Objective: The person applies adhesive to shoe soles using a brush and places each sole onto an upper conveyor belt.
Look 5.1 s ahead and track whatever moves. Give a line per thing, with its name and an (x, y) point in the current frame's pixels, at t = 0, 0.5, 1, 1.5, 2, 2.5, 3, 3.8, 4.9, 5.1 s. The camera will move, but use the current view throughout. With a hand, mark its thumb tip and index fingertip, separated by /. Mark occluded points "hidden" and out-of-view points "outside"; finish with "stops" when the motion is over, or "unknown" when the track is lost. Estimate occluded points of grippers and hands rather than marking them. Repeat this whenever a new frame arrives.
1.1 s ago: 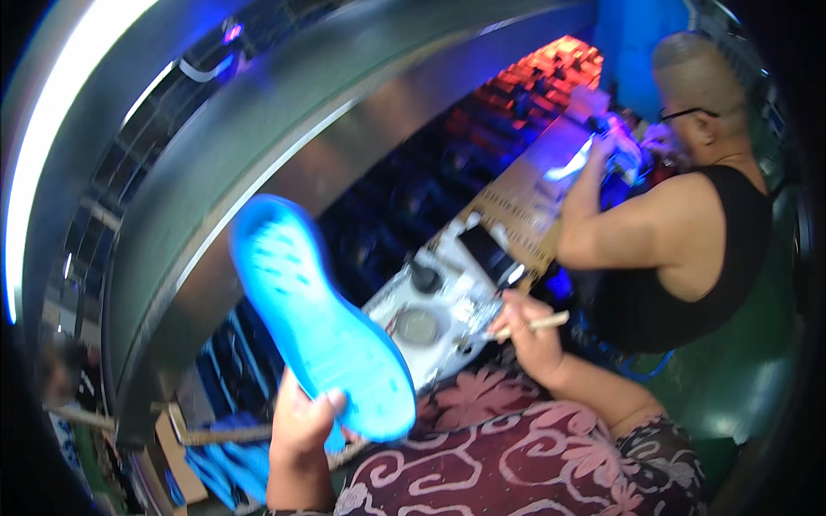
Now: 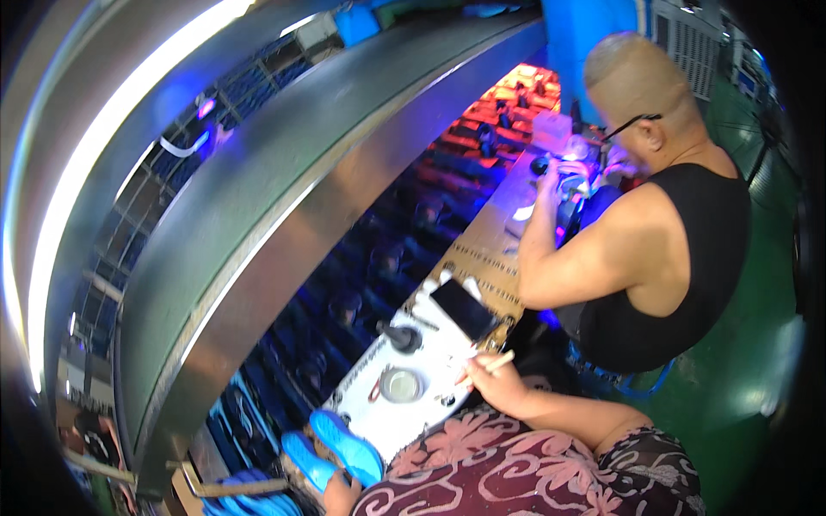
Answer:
wooden-handled glue brush: (485, 369) (428, 366) (427, 365) (424, 374) (394, 428) (397, 421) (399, 430) (415, 419) (508, 359) (480, 371)
blue shoe sole: (347, 446) (350, 434) (347, 431) (293, 421) (294, 409) (298, 416) (298, 422) (274, 435) outside outside
left hand: (351, 473)/(341, 472) (353, 462)/(346, 463) (347, 455)/(350, 451) (338, 440)/(324, 429) (352, 441)/(337, 429) (356, 444)/(340, 433) (357, 443)/(340, 432) (339, 440)/(323, 424) (337, 378)/(332, 365) (316, 470)/(287, 461)
right hand: (465, 362)/(461, 378) (410, 363)/(417, 368) (403, 366)/(412, 370) (411, 359)/(413, 376) (374, 425)/(389, 429) (377, 418)/(392, 423) (378, 430)/(392, 430) (396, 409)/(407, 419) (501, 344)/(494, 360) (466, 359)/(462, 376)

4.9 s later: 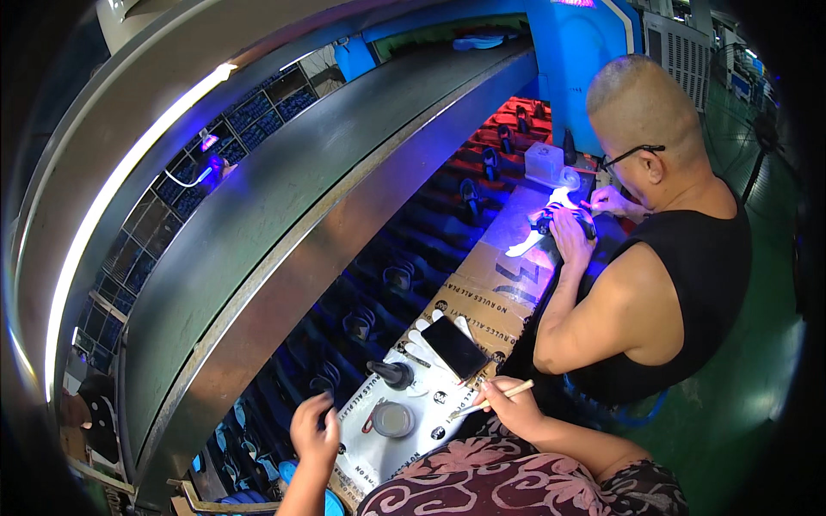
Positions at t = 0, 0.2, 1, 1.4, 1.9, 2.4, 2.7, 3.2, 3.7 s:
wooden-handled glue brush: (492, 400) (464, 411) (456, 417) (402, 448) (384, 462) (383, 465) (381, 469) (380, 465) (409, 441)
blue shoe sole: (318, 494) (318, 494) (285, 485) (269, 466) (269, 462) (271, 464) (269, 469) (276, 479) (266, 466)
left hand: (331, 415)/(326, 403) (313, 498)/(286, 489) (313, 488)/(317, 487) (327, 478)/(303, 460) (340, 481)/(309, 465) (343, 482)/(311, 468) (342, 482)/(319, 473) (343, 483)/(331, 472) (330, 477)/(300, 455)
right hand: (485, 386)/(479, 401) (451, 401)/(448, 415) (448, 398)/(451, 415) (385, 434)/(393, 449) (364, 458)/(380, 464) (365, 463)/(376, 466) (365, 469)/(376, 470) (366, 456)/(380, 466) (403, 423)/(406, 441)

